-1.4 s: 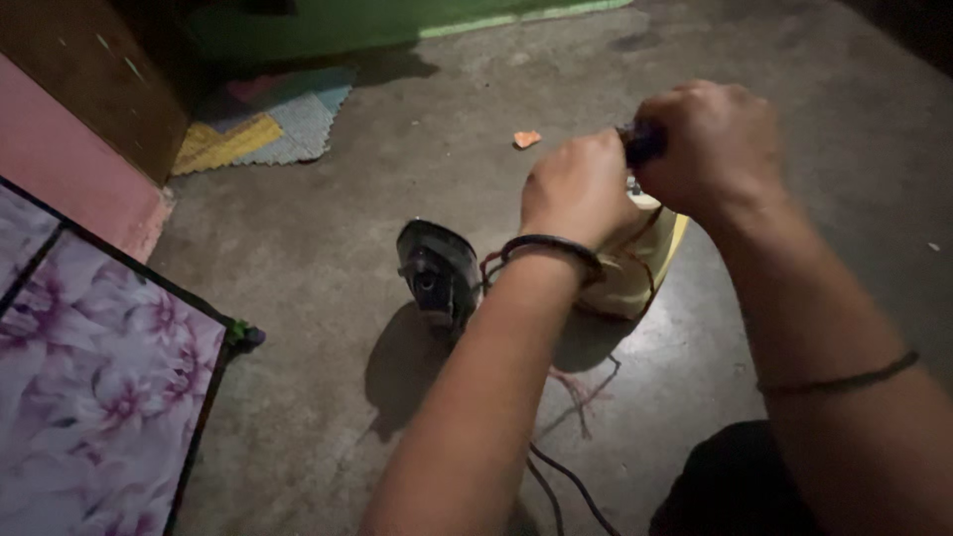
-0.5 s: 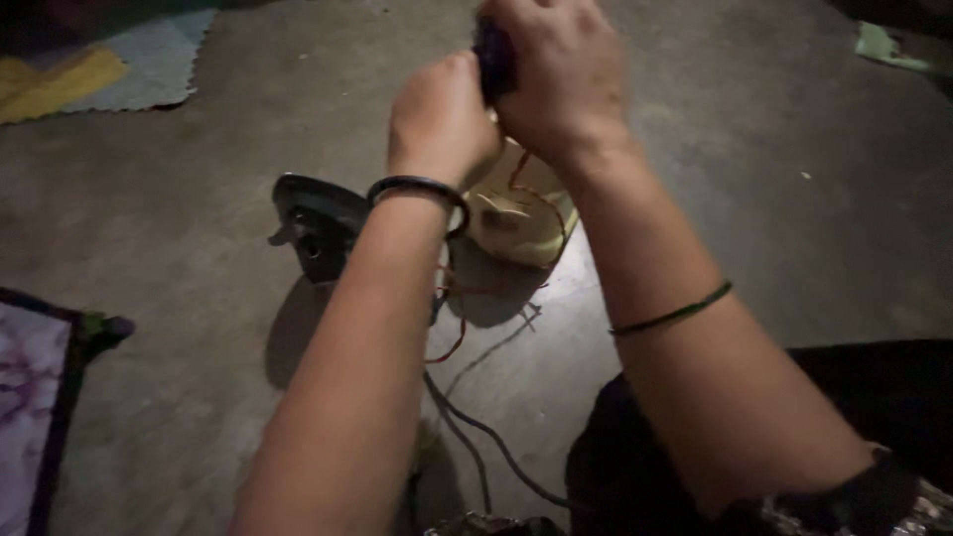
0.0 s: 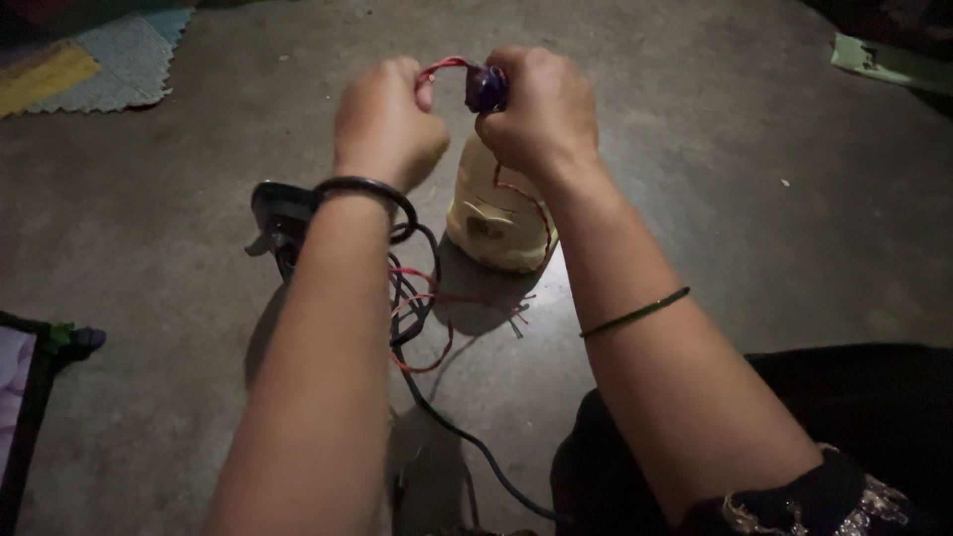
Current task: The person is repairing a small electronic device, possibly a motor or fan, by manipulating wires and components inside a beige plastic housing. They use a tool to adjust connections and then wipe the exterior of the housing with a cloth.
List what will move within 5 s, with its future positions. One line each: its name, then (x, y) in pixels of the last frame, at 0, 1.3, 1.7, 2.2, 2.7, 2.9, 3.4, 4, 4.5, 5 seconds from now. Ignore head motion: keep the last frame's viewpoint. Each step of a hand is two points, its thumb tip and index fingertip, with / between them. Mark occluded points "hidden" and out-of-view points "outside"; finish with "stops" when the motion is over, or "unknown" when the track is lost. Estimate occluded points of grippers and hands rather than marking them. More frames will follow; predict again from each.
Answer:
dark blue patterned cloth: (485, 88) (462, 71) (479, 106) (461, 124) (474, 146) (474, 138) (474, 143) (470, 131) (460, 127) (496, 172)
red twisted power wire: (444, 64) (471, 166) (398, 28) (468, 322) (444, 120) (446, 123) (448, 127) (440, 258) (473, 321) (444, 153)
left hand: (416, 114)/(418, 108) (431, 112)/(428, 109) (367, 68)/(367, 73) (433, 131)/(438, 86) (429, 125)/(413, 86) (432, 136)/(423, 109) (436, 136)/(430, 115) (437, 137)/(431, 115) (439, 166)/(432, 139) (421, 167)/(421, 158)
right hand: (498, 112)/(487, 78) (441, 95)/(441, 38) (481, 141)/(475, 100) (461, 149)/(458, 115) (478, 172)/(468, 140) (468, 151)/(464, 124) (474, 164)/(468, 136) (474, 157)/(461, 117) (461, 157)/(451, 123) (496, 194)/(490, 161)

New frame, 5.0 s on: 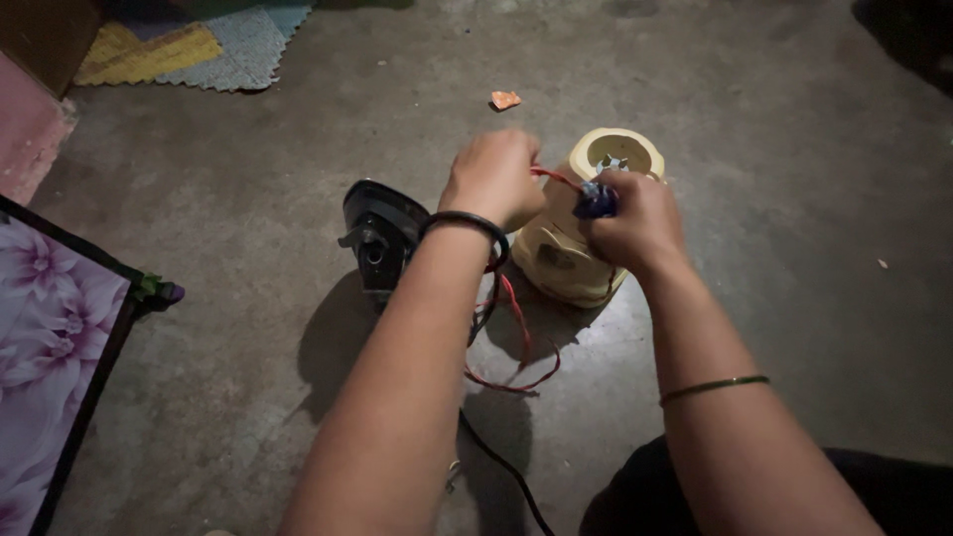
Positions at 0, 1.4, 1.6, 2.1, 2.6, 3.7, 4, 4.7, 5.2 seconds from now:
dark blue patterned cloth: (596, 201) (578, 246) (575, 260) (580, 265) (571, 240) (563, 230) (562, 217) (563, 217) (587, 209)
red twisted power wire: (551, 174) (453, 244) (454, 270) (421, 255) (427, 260) (434, 269) (433, 269) (434, 273) (550, 210)
left hand: (528, 185)/(529, 176) (556, 254)/(555, 250) (557, 281)/(545, 257) (539, 243)/(528, 232) (527, 225)/(515, 219) (526, 211)/(506, 198) (534, 212)/(509, 197) (538, 214)/(520, 202) (528, 219)/(528, 214)
right hand: (592, 222)/(591, 190) (569, 267)/(566, 240) (568, 276)/(570, 243) (568, 282)/(582, 264) (569, 246)/(576, 204) (561, 246)/(561, 221) (560, 236)/(556, 213) (557, 237)/(559, 204) (582, 229)/(588, 194)

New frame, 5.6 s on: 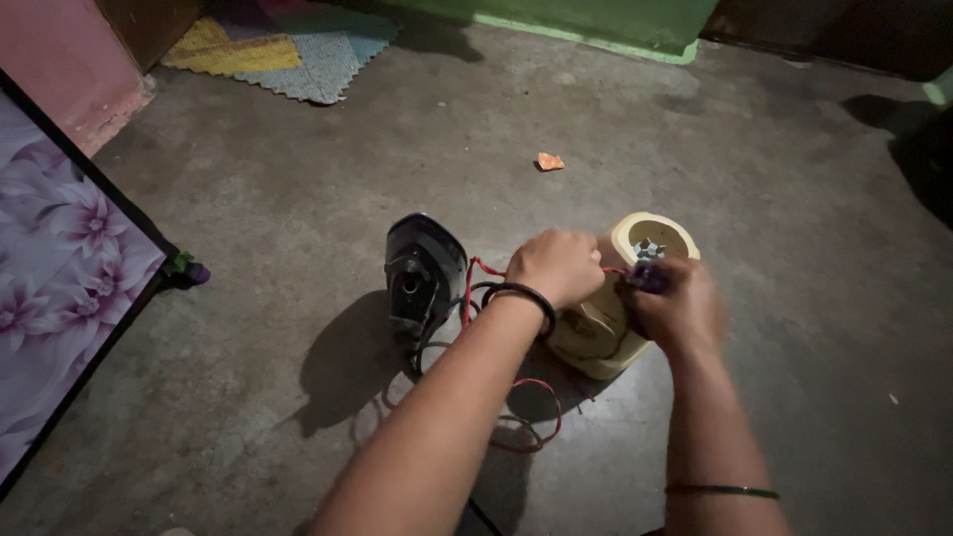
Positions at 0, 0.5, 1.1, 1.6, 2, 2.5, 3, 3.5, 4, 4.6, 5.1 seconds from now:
dark blue patterned cloth: (645, 278) (635, 270) (637, 270) (628, 266) (626, 268) (664, 273) (642, 260) (635, 250) (637, 262) (644, 263) (659, 259)
red twisted power wire: (612, 271) (496, 270) (497, 268) (499, 267) (500, 269) (617, 259) (619, 253) (525, 391) (532, 365) (626, 251) (634, 246)
left hand: (593, 257)/(589, 260) (607, 257)/(605, 259) (607, 255)/(612, 254) (605, 256)/(604, 256) (605, 263)/(606, 259) (599, 234)/(595, 232) (611, 235)/(607, 234) (615, 230)/(603, 235) (616, 225)/(605, 230) (620, 221)/(612, 224) (627, 208)/(615, 213)
right hand: (621, 287)/(642, 273) (625, 292)/(636, 256) (620, 289)/(640, 253) (618, 290)/(625, 249) (619, 294)/(618, 253) (640, 290)/(667, 263) (627, 281)/(640, 243) (621, 268)/(632, 234) (617, 284)/(635, 246) (617, 287)/(644, 247) (629, 277)/(661, 251)

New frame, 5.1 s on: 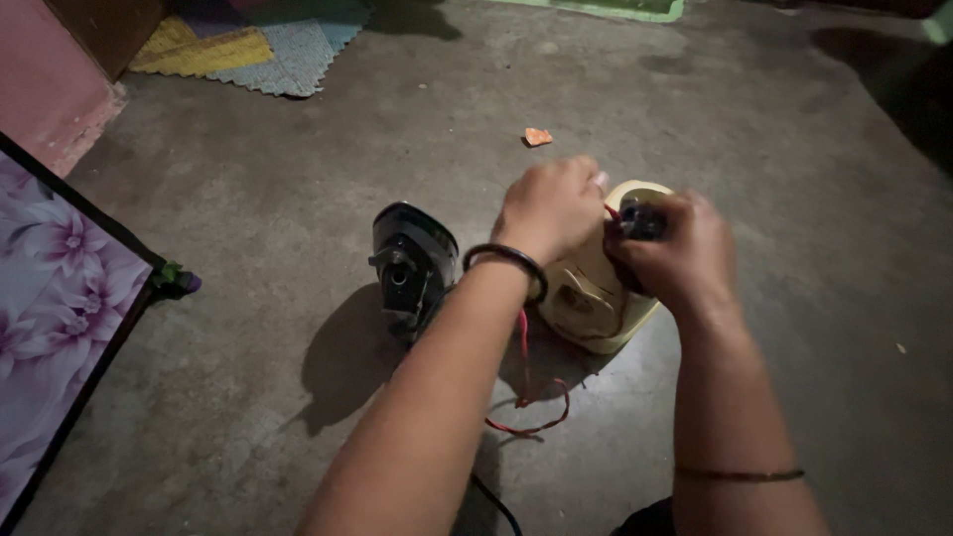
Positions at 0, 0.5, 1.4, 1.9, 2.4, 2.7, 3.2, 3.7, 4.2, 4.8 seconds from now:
dark blue patterned cloth: (639, 225) (632, 218) (637, 233) (667, 205) (643, 193) (652, 216) (671, 203) (658, 196) (698, 186) (692, 186)
red twisted power wire: (612, 214) (527, 347) (616, 217) (637, 200) (640, 302) (628, 192) (636, 195) (637, 289) (650, 161) (663, 174)
left hand: (601, 176)/(591, 182) (606, 193)/(600, 194) (609, 183)/(603, 187) (626, 180)/(608, 199) (605, 183)/(603, 186) (617, 158)/(605, 179) (629, 165)/(617, 180) (640, 171)/(625, 186) (624, 163)/(610, 182) (652, 167)/(638, 178)
right hand: (610, 246)/(641, 216) (614, 239)/(629, 198) (617, 254)/(629, 211) (637, 219)/(657, 195) (613, 252)/(635, 161) (633, 247)/(651, 206) (644, 229)/(664, 199) (641, 226)/(651, 178) (648, 205)/(690, 171) (656, 204)/(700, 174)

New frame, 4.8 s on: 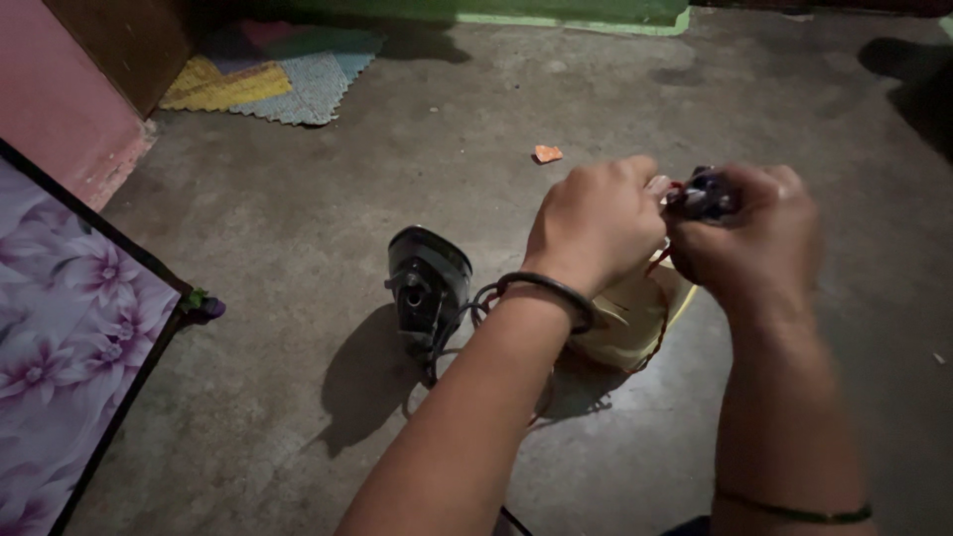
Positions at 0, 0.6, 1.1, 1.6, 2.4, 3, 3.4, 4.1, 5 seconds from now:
dark blue patterned cloth: (703, 198) (790, 183) (691, 197) (721, 196) (687, 198) (700, 200) (705, 193) (726, 182) (726, 190)
red twisted power wire: (673, 188) (706, 174) (678, 314) (682, 198) (666, 309) (669, 311) (679, 322) (690, 307) (686, 302)
right hand: (667, 217)/(711, 186) (732, 186)/(786, 165) (653, 230)/(669, 181) (677, 226)/(709, 188) (647, 238)/(680, 149) (667, 232)/(682, 175) (670, 224)/(698, 168) (687, 202)/(723, 155) (690, 221)/(723, 162)

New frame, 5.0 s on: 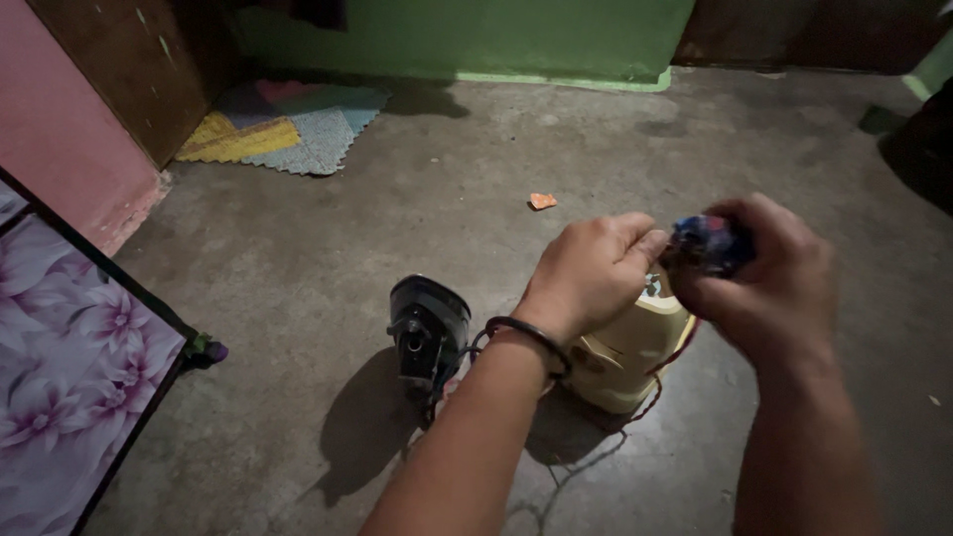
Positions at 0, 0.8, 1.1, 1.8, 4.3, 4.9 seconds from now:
dark blue patterned cloth: (709, 247) (753, 220) (665, 247) (657, 260) (682, 285) (701, 278)
red twisted power wire: (677, 351) (675, 213) (687, 361) (677, 353) (577, 413) (571, 385)
left hand: (658, 238)/(652, 248) (637, 223)/(631, 236) (625, 255)/(638, 226) (632, 241)/(636, 246) (649, 215)/(645, 237) (635, 205)/(618, 217)
right hand: (678, 275)/(704, 222) (740, 250)/(768, 229) (671, 261)/(671, 234) (673, 250)/(669, 248) (669, 255)/(677, 255) (671, 251)/(680, 253)

